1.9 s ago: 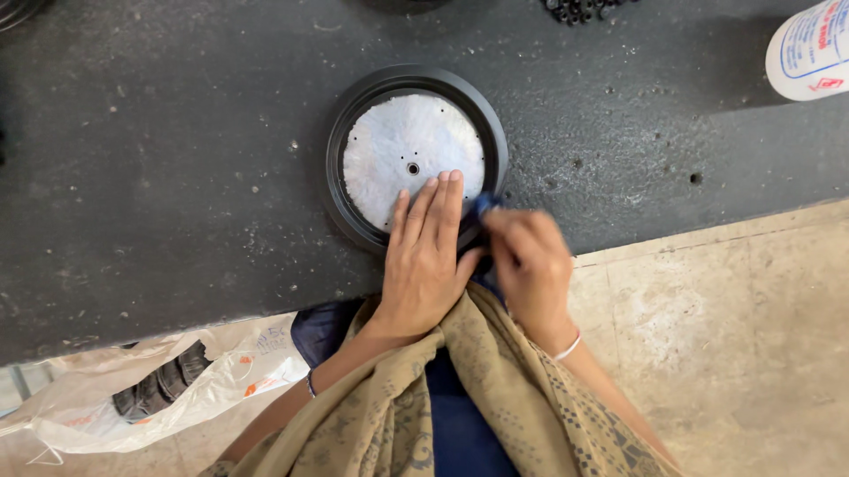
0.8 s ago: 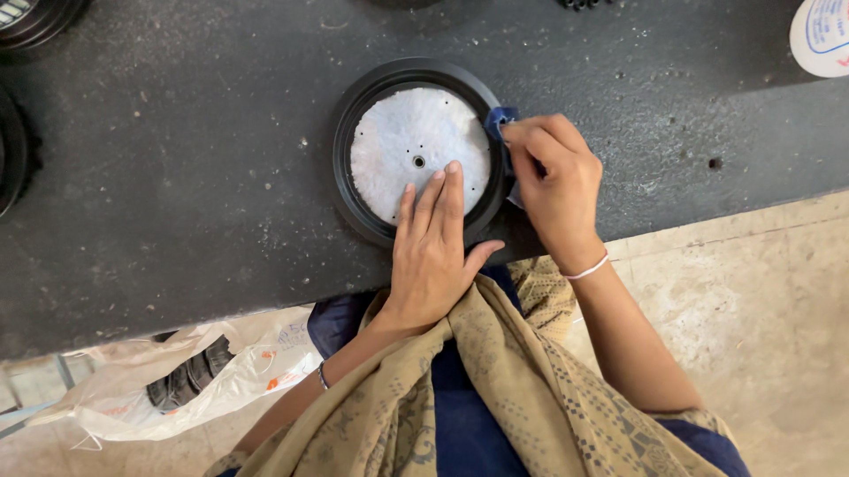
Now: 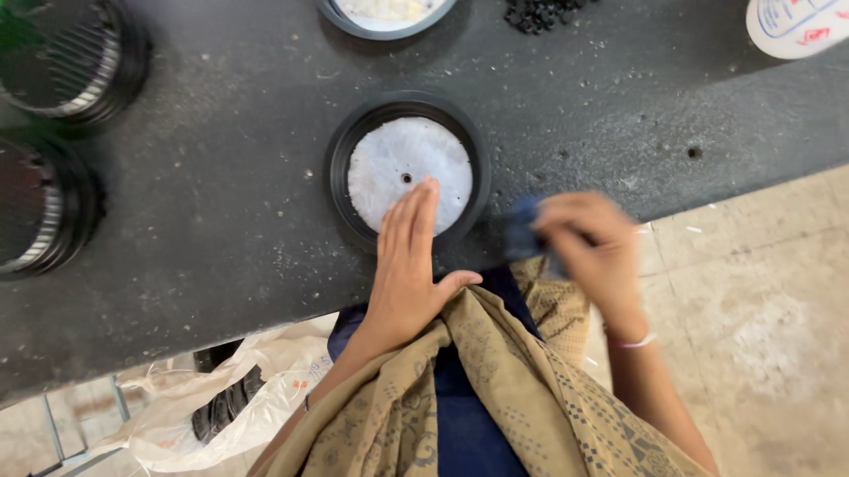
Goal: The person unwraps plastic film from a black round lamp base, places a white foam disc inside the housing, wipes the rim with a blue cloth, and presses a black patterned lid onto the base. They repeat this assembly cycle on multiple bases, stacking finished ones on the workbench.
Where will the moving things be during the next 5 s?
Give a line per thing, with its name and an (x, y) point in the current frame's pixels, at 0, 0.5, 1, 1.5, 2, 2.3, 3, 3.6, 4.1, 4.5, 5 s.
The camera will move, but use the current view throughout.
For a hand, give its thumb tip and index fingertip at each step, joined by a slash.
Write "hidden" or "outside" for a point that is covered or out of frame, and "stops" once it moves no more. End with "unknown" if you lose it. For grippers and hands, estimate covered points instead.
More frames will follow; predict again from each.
black round lamp base with white disc: (407, 172) (436, 163) (263, 141) (218, 141) stops
black round lamp base with white disc: (386, 8) (386, 8) (386, 8) outside (385, 177) (380, 183) (395, 180) (376, 175) (379, 159) stops
blue denim cloth: (531, 231) (679, 137) (665, 135) (663, 135) (662, 135) (612, 147) (632, 174) (526, 196) (471, 152) (475, 174) (473, 146)
left hand: (478, 280)/(428, 187) (515, 213)/(521, 181) (356, 132)/(356, 85) (454, 98)/(438, 52) (350, 194)/(348, 181) (388, 190)/(368, 159) (286, 203)/(266, 181) (342, 163)/(322, 118) (426, 184)/(385, 124) (420, 185)/(378, 126) (420, 190)/(375, 130)
right hand: (549, 226)/(544, 223) (704, 113)/(689, 108) (685, 116)/(695, 107) (679, 115)/(695, 99) (671, 110)/(684, 96) (617, 128)/(621, 124) (615, 165)/(616, 153) (517, 191)/(513, 178) (450, 146)/(437, 137) (438, 172)/(422, 165) (450, 141)/(429, 138)

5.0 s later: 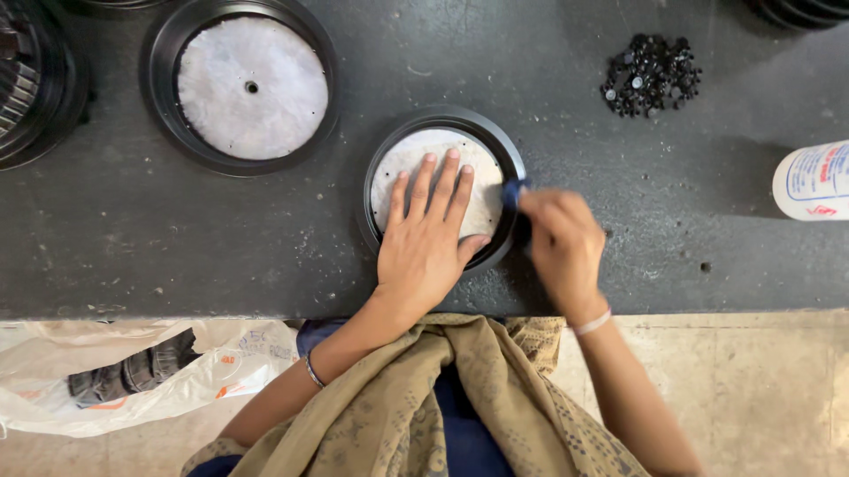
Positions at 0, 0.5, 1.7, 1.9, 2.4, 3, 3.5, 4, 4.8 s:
black round lamp base with white disc: (442, 191) (440, 195) (453, 223) (450, 220) (496, 170) (472, 144) (468, 143) (468, 144) (477, 141)
blue denim cloth: (515, 195) (510, 175) (700, 207) (729, 212) stops
small black plug: hidden hidden hidden hidden hidden hidden (591, 139) (586, 152) (486, 135)
left hand: (485, 239)/(466, 167) (484, 245)/(465, 173) (382, 282)/(392, 258) (401, 275)/(415, 269) (449, 123)/(454, 115) (423, 72)/(422, 75) (420, 75)/(422, 79) (420, 74)/(422, 80) (430, 74)/(429, 75)
right hand: (538, 207)/(522, 199) (538, 189)/(523, 180) (725, 216)/(744, 196) (689, 219)/(697, 203) (680, 217)/(685, 202) (615, 127)/(622, 122) (594, 145)/(600, 132) (595, 158)/(603, 146) (491, 147)/(493, 129)

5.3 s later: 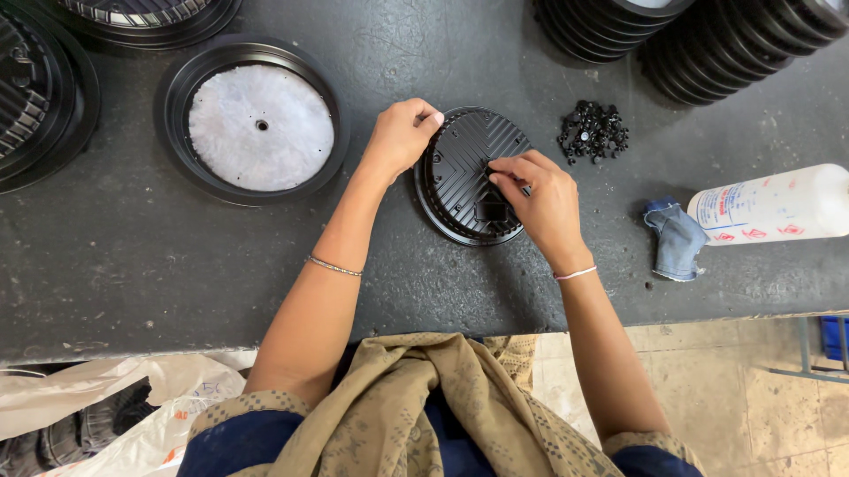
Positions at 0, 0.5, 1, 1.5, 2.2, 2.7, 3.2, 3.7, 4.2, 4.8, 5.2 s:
black round lamp base with white disc: (253, 122) (253, 122) (253, 122) (253, 122) (253, 122) (253, 122) (253, 122) (253, 122) (380, 149) (417, 141) (451, 215)
black round lamp base with white disc: (476, 176) (479, 173) (482, 169) (484, 167) (479, 176) (569, 39) outside outside outside hidden hidden
left hand: (438, 116)/(435, 121) (446, 108)/(442, 112) (454, 98)/(452, 107) (459, 96)/(454, 105) (442, 100)/(447, 102) (342, 33)/(342, 20) (167, 31)/(166, 35) (181, 54)/(168, 53) (284, 60)/(280, 68) (306, 23)/(337, 42) (434, 152)/(426, 162)
right hand: (493, 177)/(493, 164) (513, 165)/(532, 104) (499, 177)/(509, 94) (497, 180)/(506, 87) (550, 141)/(538, 127) (624, 102)/(644, 100) outside outside (459, 136)/(455, 127) (484, 186)/(483, 172) (547, 178)/(544, 172)

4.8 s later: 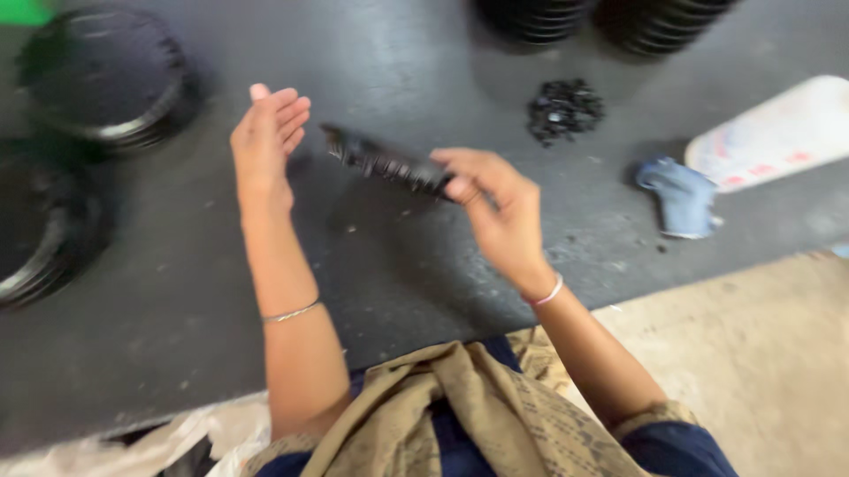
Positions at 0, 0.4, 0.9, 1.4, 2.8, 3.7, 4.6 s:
black round lamp base with white disc: (393, 163) (451, 223) (451, 223) (446, 222) (457, 223) stops
blue denim cloth: (681, 197) (681, 197) (681, 197) (665, 184) (677, 198) stops
small black plug: hidden hidden (541, 153) (532, 158) (546, 158) (466, 215) (471, 217)
left hand: (269, 86)/(303, 93) (414, 168)/(413, 179) (407, 162)/(407, 179) (402, 162)/(401, 180) (412, 161)/(413, 175) (420, 155)/(420, 172) (419, 160)/(419, 175)
right hand: (458, 190)/(456, 177) (533, 164)/(530, 159) (544, 160)/(547, 151) (662, 201)/(659, 188) (546, 158)/(551, 148) (477, 222)/(472, 209) (481, 218)/(477, 162)

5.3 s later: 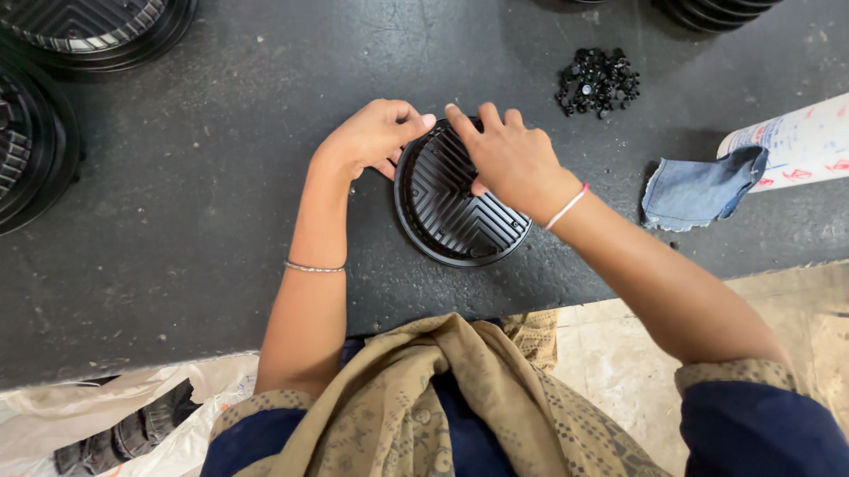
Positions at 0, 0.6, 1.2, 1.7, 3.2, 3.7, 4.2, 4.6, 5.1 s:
left hand: (432, 118)/(425, 137) (431, 129)/(419, 139) (431, 131)/(419, 141) (434, 129)/(421, 140) (434, 129)/(421, 142) (437, 126)/(420, 139) (431, 139)/(417, 141) (428, 141)/(416, 145) (430, 133)/(418, 141)
right hand: (482, 192)/(453, 107) (476, 195)/(449, 108) (482, 200)/(479, 188) (483, 192)/(481, 185) (482, 198)/(468, 96) (481, 194)/(445, 104) (474, 201)/(458, 111) (508, 184)/(496, 163) (507, 213)/(473, 203)

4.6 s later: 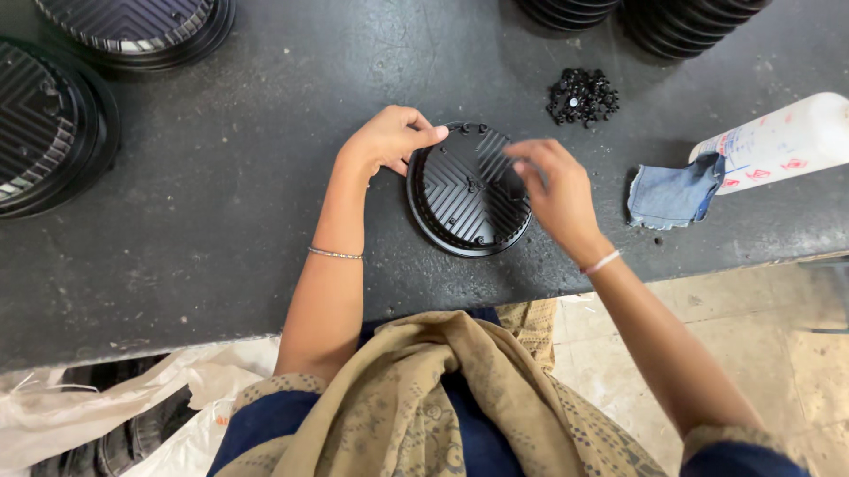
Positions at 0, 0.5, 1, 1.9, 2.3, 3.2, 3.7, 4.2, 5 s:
black round lamp base with white disc: (470, 188) (470, 185) (473, 186) (472, 185) (476, 170) outside outside outside hidden
short stack of black ribbed lamp bases: (133, 23) (133, 23) (133, 23) (133, 23) (133, 23) (133, 23) (133, 23) outside (447, 148)
left hand: (444, 132)/(430, 139) (447, 124)/(433, 136) (447, 127)/(434, 137) (449, 133)/(434, 135) (452, 134)/(447, 115) (401, 61)/(391, 37) (394, 38)/(373, 23) (198, 43)/(150, 55) (341, 180)/(326, 139)
right hand: (519, 168)/(509, 149) (519, 194)/(488, 184) (540, 197)/(508, 173) (528, 212)/(492, 185) (559, 181)/(545, 161) outside outside (542, 195)/(538, 172) (496, 170)/(487, 150)

